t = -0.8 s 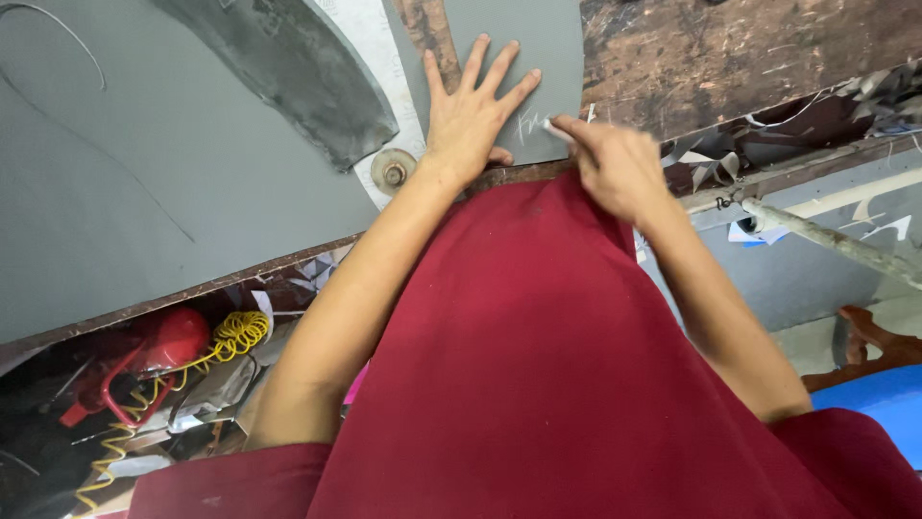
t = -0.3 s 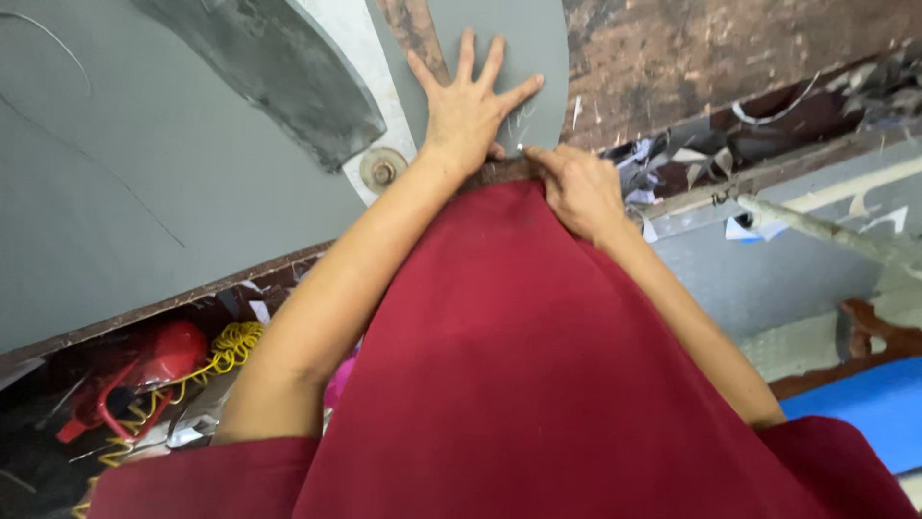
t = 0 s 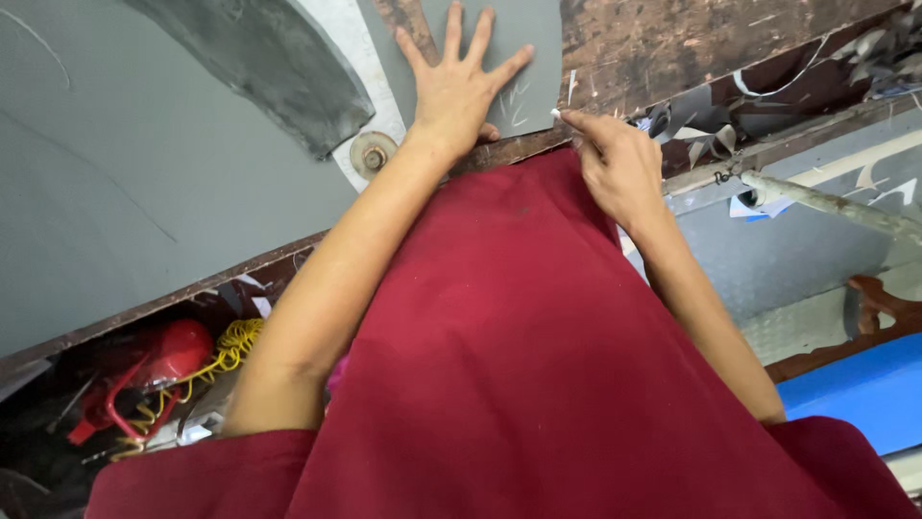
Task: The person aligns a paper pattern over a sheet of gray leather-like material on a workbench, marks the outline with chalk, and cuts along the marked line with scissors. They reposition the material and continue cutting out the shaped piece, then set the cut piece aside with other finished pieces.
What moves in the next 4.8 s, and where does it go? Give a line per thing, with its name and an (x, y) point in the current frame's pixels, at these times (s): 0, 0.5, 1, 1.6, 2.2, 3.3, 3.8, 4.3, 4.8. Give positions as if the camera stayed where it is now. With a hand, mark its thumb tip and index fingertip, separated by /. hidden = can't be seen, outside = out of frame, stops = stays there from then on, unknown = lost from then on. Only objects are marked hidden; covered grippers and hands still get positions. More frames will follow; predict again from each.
white marking pencil: (560, 115) (629, 136) (607, 84) (600, 65) (569, 60) (533, 65) (550, 50) (610, 74) (598, 85)
light gray cut leather piece: (504, 36) (483, 19) (483, 19) (483, 19) (483, 19) outside outside outside outside
left hand: (490, 141)/(529, 49) (402, 74)/(402, 25) (470, 100)/(487, 22) (421, 62)/(419, 0) (469, 84)/(471, 15) (488, 106)/outside (488, 108)/outside (500, 93)/(498, 11) (525, 88)/(532, 88)
right hand: (582, 140)/(570, 114) (634, 124)/(634, 89) (623, 89)/(616, 42) (638, 46)/(585, 49) (558, 51)/(539, 51) (513, 60)/(507, 53) (528, 45)/(525, 38) (591, 69)/(579, 55) (589, 87)/(582, 74)

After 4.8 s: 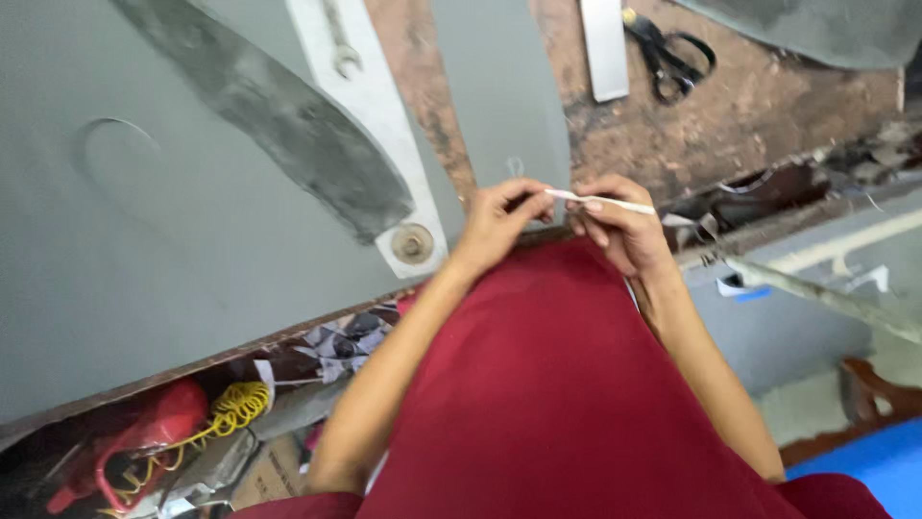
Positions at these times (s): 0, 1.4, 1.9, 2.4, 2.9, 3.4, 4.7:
white marking pencil: (602, 202) hidden outside outside (570, 52) (585, 78) (228, 230)
worn dark tapered leather panel: (274, 108) (274, 108) (274, 108) (272, 109) (266, 118) (275, 129) hidden
dark leather panel with beige backing: hidden hidden outside outside outside outside (118, 276)
left hand: (543, 201)/(548, 200) (374, 58)/(331, 9) (327, 143)/(287, 120) (297, 131)/(228, 124) (284, 135)/(238, 135) (303, 166)/(248, 132) (28, 249)/(51, 210)

